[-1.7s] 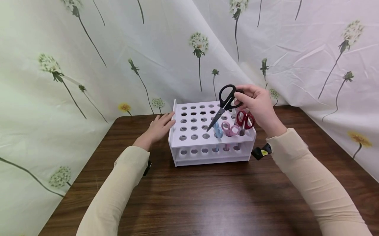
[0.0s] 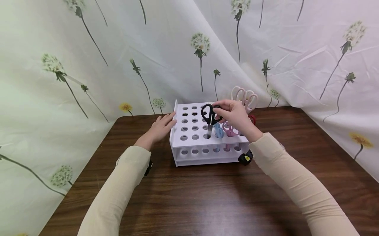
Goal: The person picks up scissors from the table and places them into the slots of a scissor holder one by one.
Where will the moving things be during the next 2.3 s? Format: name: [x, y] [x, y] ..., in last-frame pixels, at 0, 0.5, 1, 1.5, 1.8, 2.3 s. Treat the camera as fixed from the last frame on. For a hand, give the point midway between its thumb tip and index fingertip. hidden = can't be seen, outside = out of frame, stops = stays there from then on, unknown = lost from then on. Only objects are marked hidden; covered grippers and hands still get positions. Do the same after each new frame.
black-handled scissors: [211, 121] [210, 126] [207, 128] [207, 128] [207, 129] [207, 134]
right hand: [205, 108] [204, 114] [201, 116] stops

